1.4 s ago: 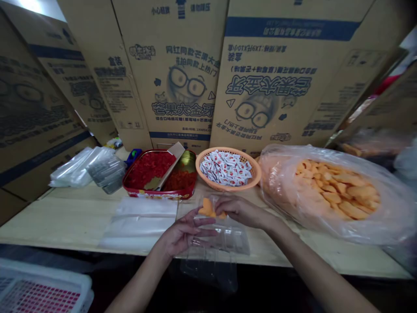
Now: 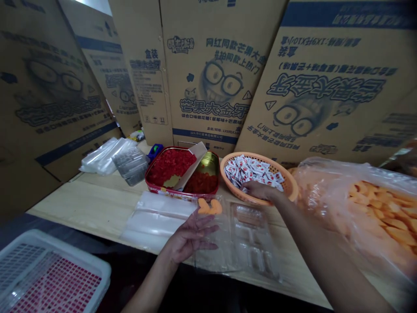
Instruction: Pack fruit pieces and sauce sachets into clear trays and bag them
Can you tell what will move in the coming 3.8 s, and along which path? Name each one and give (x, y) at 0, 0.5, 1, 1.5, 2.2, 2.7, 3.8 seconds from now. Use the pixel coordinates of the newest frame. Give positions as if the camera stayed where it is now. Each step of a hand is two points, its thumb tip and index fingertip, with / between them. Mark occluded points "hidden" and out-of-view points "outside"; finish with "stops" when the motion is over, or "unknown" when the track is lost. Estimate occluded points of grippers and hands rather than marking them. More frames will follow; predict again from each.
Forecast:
clear plastic tray: (212, 235) (211, 235) (208, 234) (206, 234) (193, 229) (194, 243) (155, 219)
orange fruit piece: (203, 206) (198, 203) (194, 204) (191, 204) (178, 202) (180, 208) (141, 203)
orange fruit piece: (216, 207) (208, 199) (205, 202) (202, 202) (190, 199) hidden (152, 198)
white and red sauce sachet: hidden (209, 208) (196, 222) (194, 223) (185, 220) (182, 233) (144, 219)
white and red sauce sachet: hidden (213, 205) (216, 208) (208, 219) (205, 227) (202, 233) (161, 210)
left hand: (202, 237)/(203, 208) (201, 238)/(200, 207) (196, 241)/(195, 207) (192, 243)/(192, 207) (184, 240)/(180, 203) (176, 253)/(182, 211) (141, 234)/(140, 206)
right hand: (249, 195)/(241, 194) (204, 215)/(206, 206) (213, 211)/(209, 206) (207, 219)/(199, 214) (195, 212)/(194, 212) (185, 212)/(179, 214) (203, 185)/(202, 184)

